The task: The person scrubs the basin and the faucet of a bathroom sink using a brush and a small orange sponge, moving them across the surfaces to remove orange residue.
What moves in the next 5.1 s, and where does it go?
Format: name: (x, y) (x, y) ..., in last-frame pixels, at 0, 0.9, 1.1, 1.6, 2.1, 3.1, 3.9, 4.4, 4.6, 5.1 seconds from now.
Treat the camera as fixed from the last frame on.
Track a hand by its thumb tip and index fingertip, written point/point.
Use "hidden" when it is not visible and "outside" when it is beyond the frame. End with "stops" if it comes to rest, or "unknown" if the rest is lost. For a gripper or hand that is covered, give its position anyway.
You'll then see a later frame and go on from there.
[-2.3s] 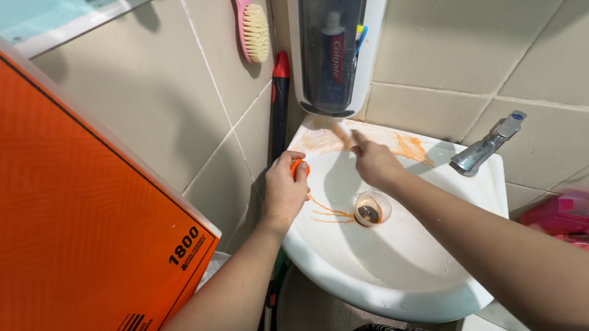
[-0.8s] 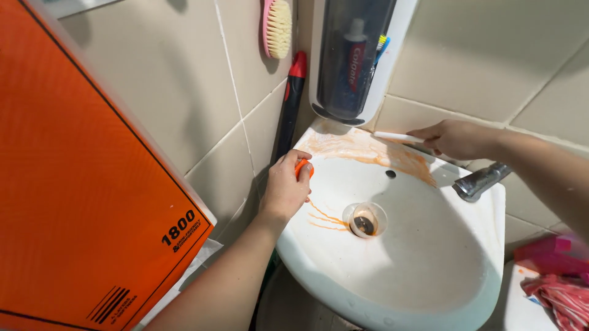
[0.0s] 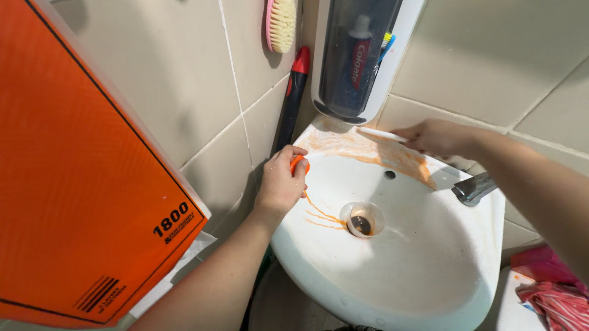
white scrub brush: (382, 135) (371, 131) (407, 147) (398, 143) (404, 143) (383, 152) (349, 145) (375, 158) (334, 135) (334, 145)
right hand: (408, 146)/(393, 133) (391, 139)/(378, 128) (429, 153)/(410, 145) (421, 151)/(402, 143) (426, 150)/(404, 142) (402, 158)/(393, 149) (354, 164)/(357, 156) (376, 176)/(376, 174) (341, 148)/(338, 143) (349, 160)/(346, 147)

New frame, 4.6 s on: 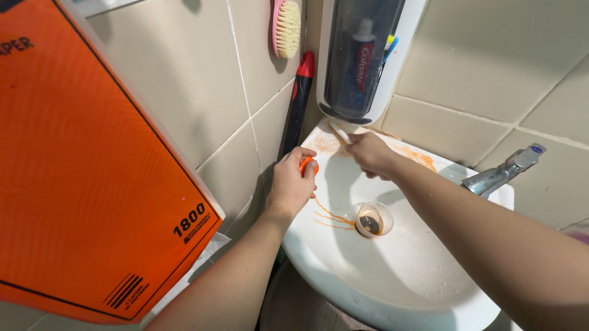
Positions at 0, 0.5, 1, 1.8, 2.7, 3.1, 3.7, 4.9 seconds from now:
white scrub brush: (340, 134) (340, 144) (340, 149) (324, 145) (416, 167) (363, 144) (358, 143) (355, 143)
right hand: (347, 147)/(344, 142) (355, 158)/(352, 145) (359, 167)/(354, 154) (337, 158)/(334, 146) (422, 187)/(426, 169) (376, 158)/(377, 146) (373, 160)/(371, 150) (368, 158)/(366, 142)

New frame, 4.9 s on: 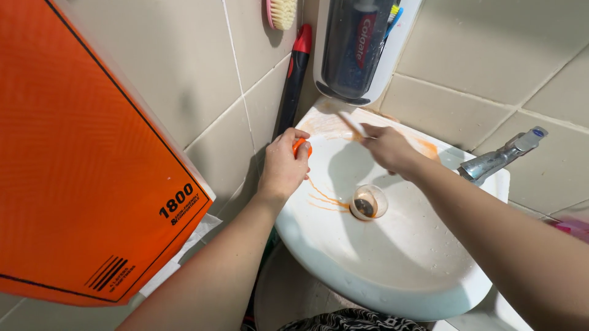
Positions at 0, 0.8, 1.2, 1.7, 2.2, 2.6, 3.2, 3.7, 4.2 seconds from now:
white scrub brush: (352, 126) (359, 128) (364, 126) (354, 120) (354, 117) (362, 121) (362, 117) (390, 126) (385, 130)
right hand: (365, 141)/(364, 125) (369, 146)/(367, 138) (378, 142)/(376, 149) (364, 122)/(371, 145) (367, 120)/(371, 140) (371, 129)/(377, 144) (376, 131)/(380, 138) (397, 153)/(401, 153) (394, 160)/(393, 155)

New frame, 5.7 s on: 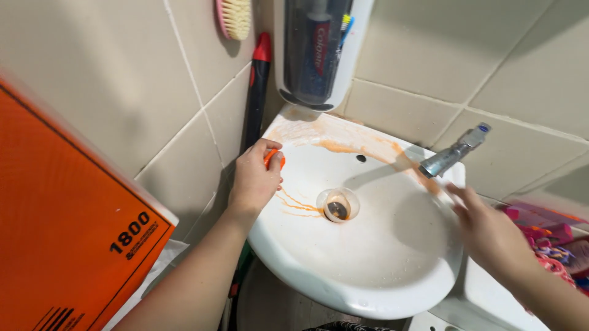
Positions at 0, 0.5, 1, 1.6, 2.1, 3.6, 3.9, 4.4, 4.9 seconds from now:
white scrub brush: (435, 187) (435, 193) (431, 194) (415, 172) (395, 163) (435, 194) (414, 165) (415, 168) (421, 180)
right hand: (453, 209)/(449, 188) (450, 217)/(447, 196) (452, 230)/(449, 208) (426, 195)/(432, 178) (410, 187)/(409, 167) (447, 219)/(446, 198) (430, 189)/(436, 170) (427, 191)/(433, 176) (435, 204)/(438, 187)

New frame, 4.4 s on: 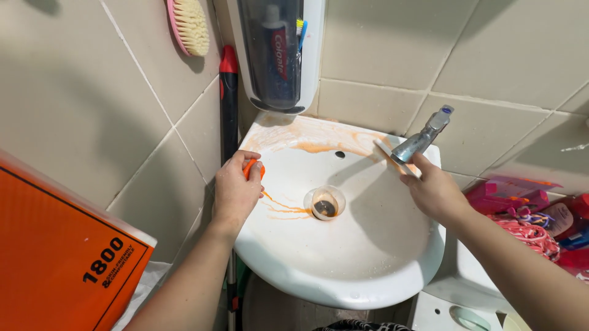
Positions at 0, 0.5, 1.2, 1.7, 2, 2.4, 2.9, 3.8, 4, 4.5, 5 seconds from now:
white scrub brush: (389, 155) (396, 166) (375, 180) (349, 175) (317, 187) (317, 194) (474, 202) (456, 163) (395, 135) (397, 134) (448, 154)
small orange sponge: (253, 170) (256, 171) (260, 174) (288, 187) (292, 191) (302, 204) (302, 204) (255, 202) stops
left hand: (258, 163)/(258, 158) (261, 165)/(262, 160) (259, 162)/(261, 156) (278, 166)/(300, 167) (274, 173)/(302, 166) (283, 179)/(312, 171) (306, 186)/(313, 187) (234, 179)/(262, 171) stops
right hand: (403, 175)/(408, 160) (411, 187)/(413, 171) (390, 201)/(388, 186) (375, 207)/(365, 202) (337, 220)/(327, 189) (350, 224)/(335, 191) (527, 212)/(507, 204) (475, 174)/(465, 162) (436, 153)/(430, 147) (437, 149)/(432, 144) (461, 160)/(452, 151)

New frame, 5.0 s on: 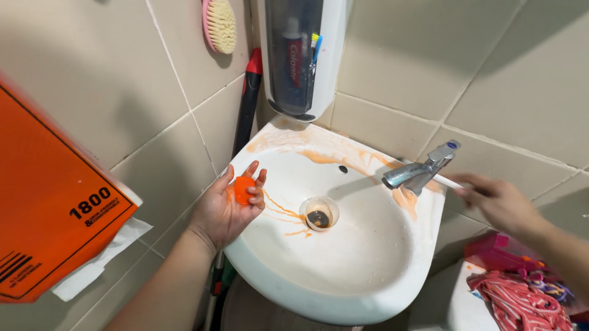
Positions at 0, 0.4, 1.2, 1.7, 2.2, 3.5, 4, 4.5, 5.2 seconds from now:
white scrub brush: (446, 182) (391, 162) (392, 154) (385, 154) (393, 159) (425, 192) (421, 188) (420, 184) (437, 196)
left hand: (231, 167)/(255, 166) (229, 166)/(254, 163) (228, 168)/(252, 166) (226, 167)/(251, 164) (230, 169)/(257, 166) (242, 176)/(260, 174) (243, 176)/(260, 176) (244, 176)/(261, 177) (241, 171)/(261, 175)
right hand: (458, 189)/(452, 180) (438, 179)/(433, 177) (432, 177)/(423, 172) (429, 179)/(423, 174) (432, 190)/(428, 176) (429, 218)/(437, 191) (425, 214)/(433, 188) (430, 212)/(428, 176) (451, 208)/(444, 192)

